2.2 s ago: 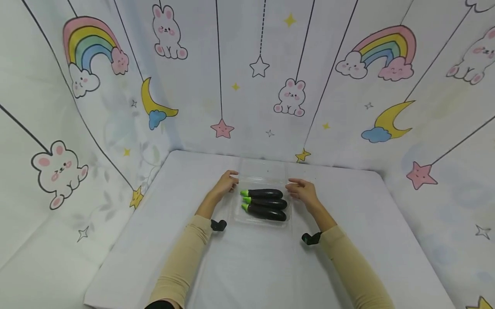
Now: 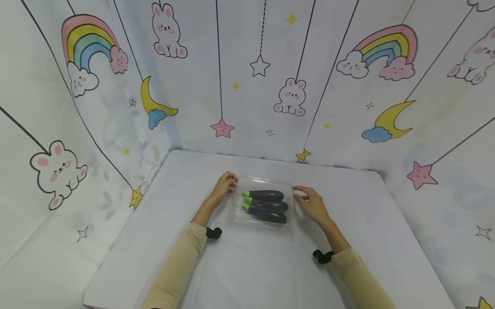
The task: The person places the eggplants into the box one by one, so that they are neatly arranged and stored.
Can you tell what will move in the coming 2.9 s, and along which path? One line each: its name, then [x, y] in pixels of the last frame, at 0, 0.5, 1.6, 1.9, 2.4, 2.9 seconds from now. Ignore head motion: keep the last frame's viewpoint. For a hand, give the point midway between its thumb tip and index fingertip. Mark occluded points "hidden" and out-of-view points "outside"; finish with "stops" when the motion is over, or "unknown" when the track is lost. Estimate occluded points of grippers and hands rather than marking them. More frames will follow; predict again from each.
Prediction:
left hand: [237, 180] [233, 194] [234, 216] stops
right hand: [296, 191] [299, 199] [297, 224] stops

